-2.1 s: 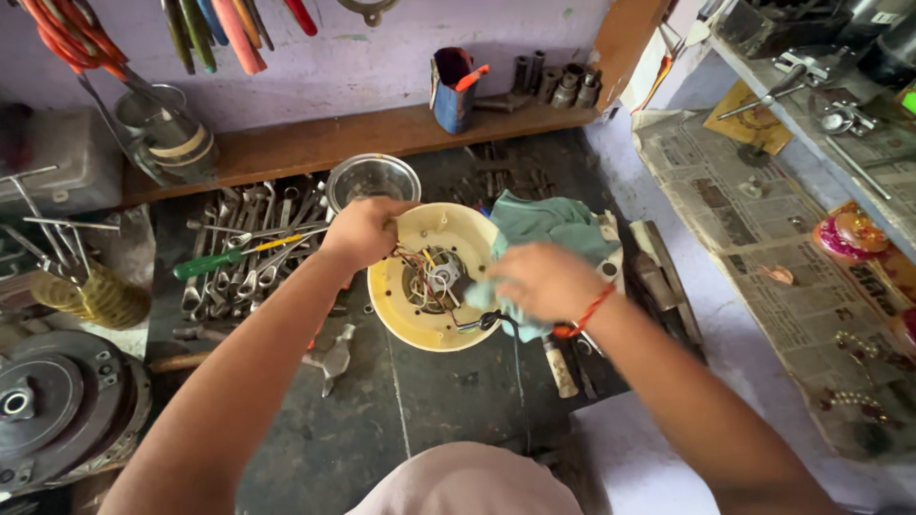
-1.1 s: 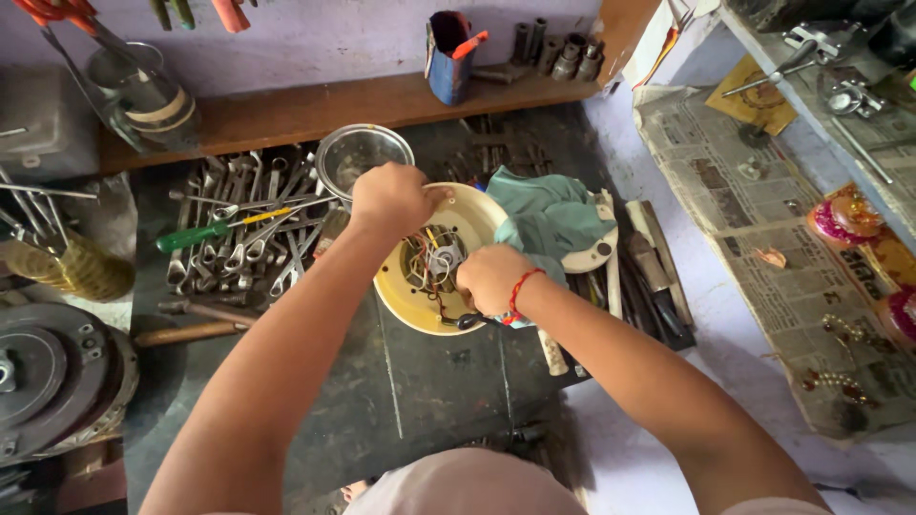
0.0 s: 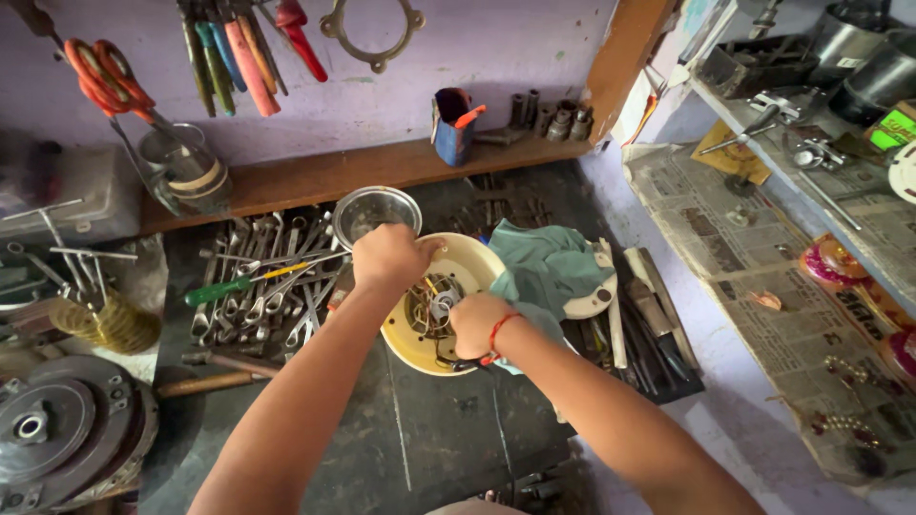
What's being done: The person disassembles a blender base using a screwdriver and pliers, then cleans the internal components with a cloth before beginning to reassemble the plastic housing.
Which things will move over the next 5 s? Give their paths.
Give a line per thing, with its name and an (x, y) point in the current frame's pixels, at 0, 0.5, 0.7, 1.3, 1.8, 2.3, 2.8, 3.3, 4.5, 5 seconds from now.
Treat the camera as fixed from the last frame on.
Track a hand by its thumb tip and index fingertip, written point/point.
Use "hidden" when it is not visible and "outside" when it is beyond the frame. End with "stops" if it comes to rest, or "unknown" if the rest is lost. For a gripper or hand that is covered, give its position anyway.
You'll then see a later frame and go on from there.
cream plastic blender base housing: (447, 303) (446, 291) (447, 292) (468, 301) (457, 303) (453, 305) (454, 305) (458, 306) (473, 292) (465, 291)
light green cloth: (544, 272) (546, 270) (547, 273) (550, 279) (565, 255) (551, 270) (555, 272) (553, 268) (627, 187) (421, 253)
left hand: (443, 244)/(408, 254) (436, 234)/(404, 251) (431, 235)/(402, 254) (459, 242)/(438, 249) (450, 245)/(424, 256) (442, 246)/(419, 256) (444, 248)/(422, 257) (438, 249)/(426, 256) (468, 253)/(466, 188) (372, 184)/(409, 179)
right hand: (466, 341)/(468, 336) (476, 319)/(475, 317) (482, 320)/(481, 313) (484, 325)/(483, 323) (598, 175)/(592, 173) (490, 292)/(498, 285) (498, 285)/(505, 265) (472, 251)/(477, 216) (682, 155)/(706, 113) (505, 237)/(510, 191)

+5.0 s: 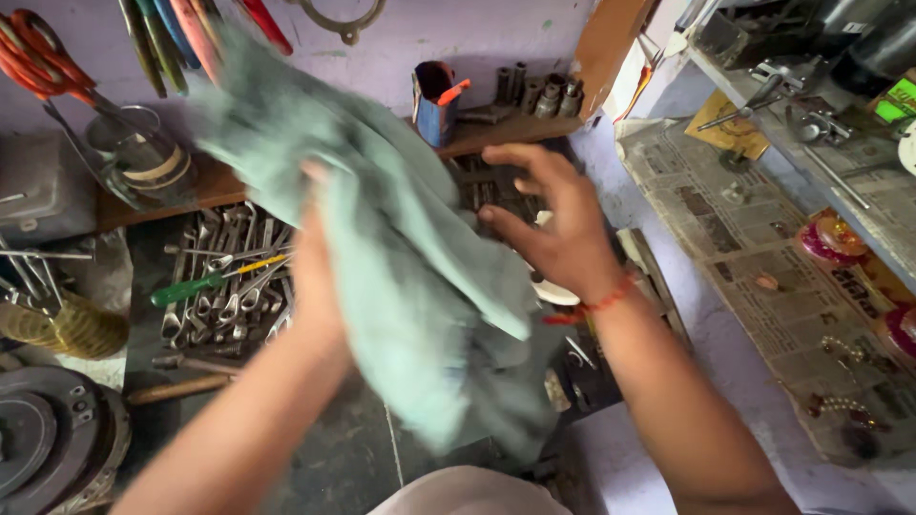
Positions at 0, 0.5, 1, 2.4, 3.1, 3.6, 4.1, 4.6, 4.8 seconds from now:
cream plastic blender base housing: (447, 284) (441, 281) (428, 272) (430, 285) (431, 289) (427, 292) (431, 288) stops
light green cloth: (394, 250) (242, 181) (273, 300) (279, 301) (280, 302) (273, 307) (282, 304) (271, 300) (271, 304)
left hand: (333, 175)/(378, 168) (323, 209)/(353, 183) (391, 323)/(388, 299) (391, 334)/(380, 333) (396, 340)/(386, 335) (401, 349)/(383, 337) (409, 345)/(391, 332) (389, 331)/(386, 329) (389, 331)/(388, 329)
right hand: (487, 229)/(492, 177) (489, 240)/(482, 216) (473, 237)/(461, 212) (467, 243)/(453, 219) (469, 249)/(454, 223) (470, 250)/(453, 224) (475, 251)/(463, 225) stops

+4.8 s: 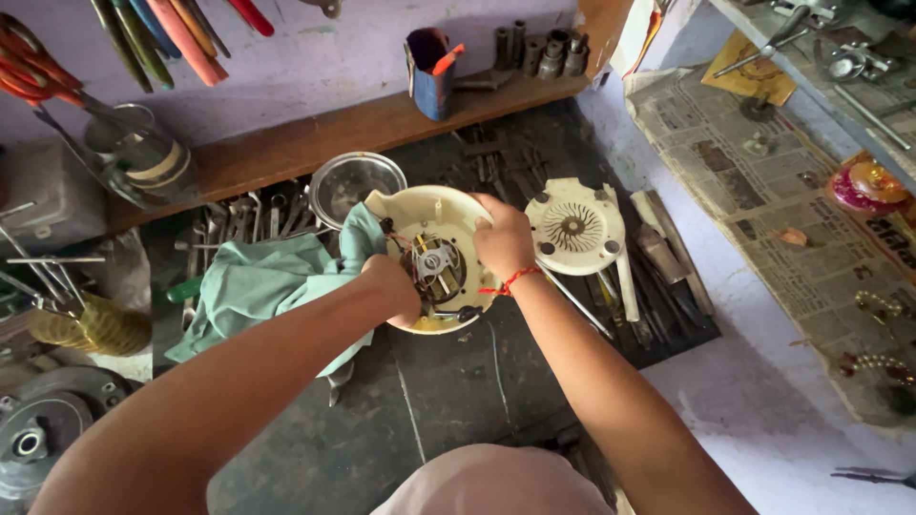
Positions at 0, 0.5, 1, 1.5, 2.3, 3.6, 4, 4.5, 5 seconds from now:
light green cloth: (275, 290) (277, 289) (272, 286) (271, 284) (266, 286) (264, 293) (299, 319) (242, 274) (238, 287)
left hand: (396, 308)/(396, 307) (417, 309)/(401, 301) (420, 311)/(407, 303) (406, 310)/(402, 306) (416, 321)/(400, 306) (400, 308)/(392, 304) (387, 294)/(401, 282) (240, 148)/(237, 141) (373, 202)/(369, 209)

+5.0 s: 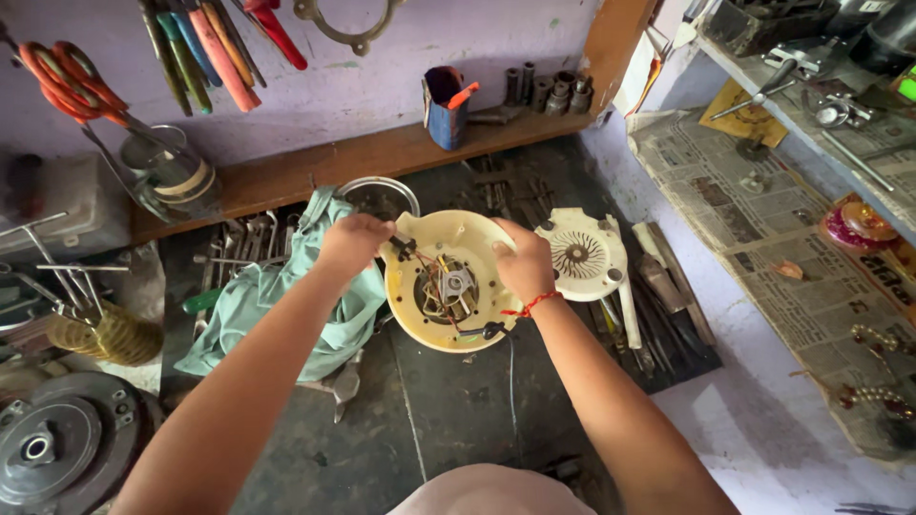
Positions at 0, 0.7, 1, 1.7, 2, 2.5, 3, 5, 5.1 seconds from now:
cream plastic blender base housing: (452, 280) (465, 283) (467, 284) (468, 284) (471, 283) (478, 296) (484, 298) (461, 281) (464, 286)
blue-handled pliers: (193, 39) (193, 39) (193, 39) (193, 39) (193, 39) (193, 39) (193, 39) (182, 10) (168, 41)
left hand: (393, 228)/(388, 235) (394, 237)/(396, 237) (402, 238)/(404, 244) (406, 237)/(408, 243) (408, 240)/(407, 246) (420, 258)/(426, 250) (444, 268)/(447, 257) outside outside
right hand: (496, 244)/(490, 221) (422, 265)/(427, 244) (422, 251)/(425, 247) (425, 262)/(419, 237) (432, 247)/(427, 230) (462, 261)/(455, 250) (477, 265)/(468, 253) (414, 251)/(419, 241) (418, 256)/(423, 247)

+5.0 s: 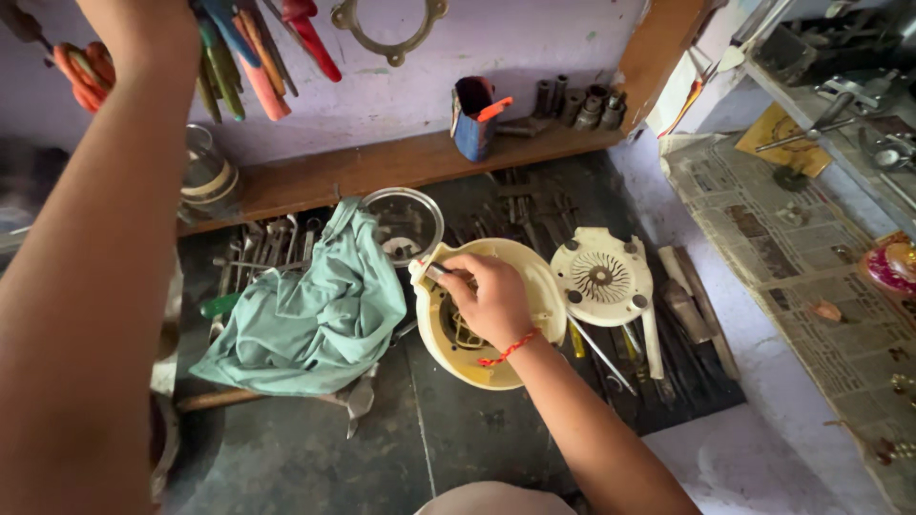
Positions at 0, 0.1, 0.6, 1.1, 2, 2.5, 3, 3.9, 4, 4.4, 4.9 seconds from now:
blue-handled pliers: (223, 26) (208, 64) (345, 361) (407, 335) (435, 294) (423, 310) stops
left hand: outside outside (344, 293)/(346, 293) (406, 357)/(398, 338) (439, 333)/(443, 300) (412, 348)/(410, 331) (415, 352)/(408, 336) (411, 353)/(422, 339) (410, 356)/(420, 342) (413, 356)/(422, 337) (416, 353)/(425, 331)
right hand: (442, 277)/(448, 266) (447, 283)/(452, 272) (475, 277)/(467, 279) (482, 279)/(477, 276) (473, 282)/(474, 264) (464, 282)/(467, 264) (462, 289)/(466, 270) (455, 299)/(458, 276) (455, 295)/(458, 272) (453, 294)/(457, 276) (462, 292)/(474, 280)

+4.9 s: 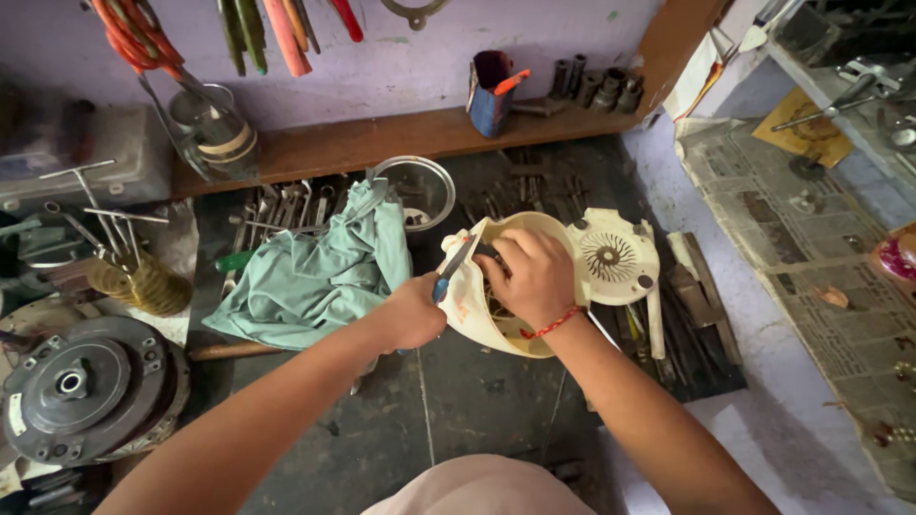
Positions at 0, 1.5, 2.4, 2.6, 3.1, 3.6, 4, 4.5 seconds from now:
right hand: (482, 256)/(494, 245) (462, 262)/(487, 259) (468, 242)/(470, 253) (471, 257)/(475, 238) (464, 256)/(470, 246) (464, 250)/(467, 240) (468, 246)/(474, 240) (475, 239)/(480, 243)

